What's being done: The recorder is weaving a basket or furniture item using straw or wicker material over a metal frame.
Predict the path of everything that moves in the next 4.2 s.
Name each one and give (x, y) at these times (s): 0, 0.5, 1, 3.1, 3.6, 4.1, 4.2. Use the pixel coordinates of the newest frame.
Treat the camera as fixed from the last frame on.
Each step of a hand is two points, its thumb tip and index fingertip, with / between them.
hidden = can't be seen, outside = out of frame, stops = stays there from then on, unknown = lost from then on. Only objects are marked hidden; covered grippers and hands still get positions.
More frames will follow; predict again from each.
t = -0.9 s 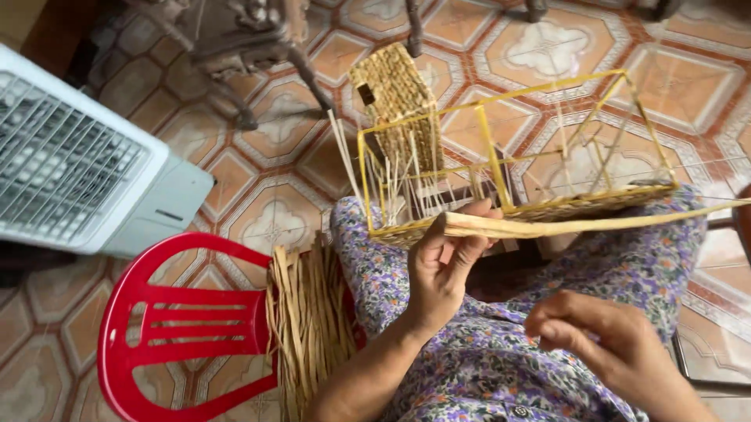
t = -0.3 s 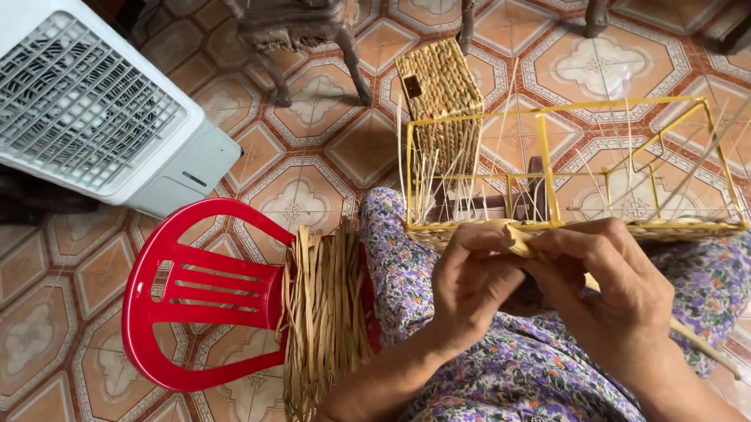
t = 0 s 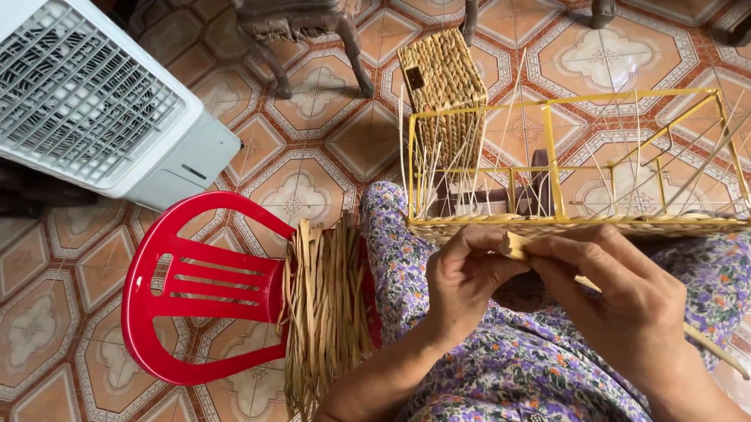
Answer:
long dried straw strip: (587, 282) (559, 276) (545, 267) (570, 266) (497, 272) (366, 259) (375, 264)
left hand: (519, 263)/(509, 245) (534, 274)/(528, 263) (538, 275)/(526, 267) (403, 199)/(422, 197) (270, 177)/(282, 175) (265, 127)/(276, 125) (265, 127)/(276, 125)
right hand: (541, 261)/(544, 239) (551, 267)/(560, 252) (558, 262)/(564, 259) unknown

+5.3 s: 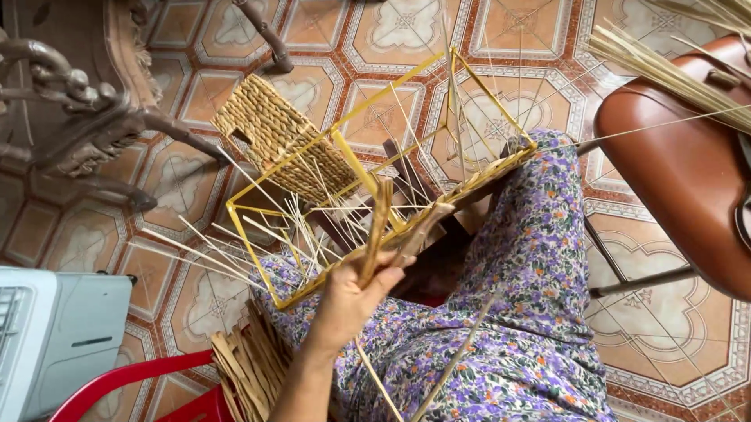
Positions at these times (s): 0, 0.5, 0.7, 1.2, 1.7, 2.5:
long dried straw strip: (375, 252) (385, 242) (384, 236) (428, 264) (363, 251) (372, 248)
large dark metal scissors: hidden hidden hidden (515, 159) (466, 257) (453, 272)
left hand: (402, 276)/(410, 268) (410, 270)/(421, 261) (415, 266)/(420, 249) (453, 295)/(450, 279) (386, 263)/(390, 259) (398, 259)/(400, 252)

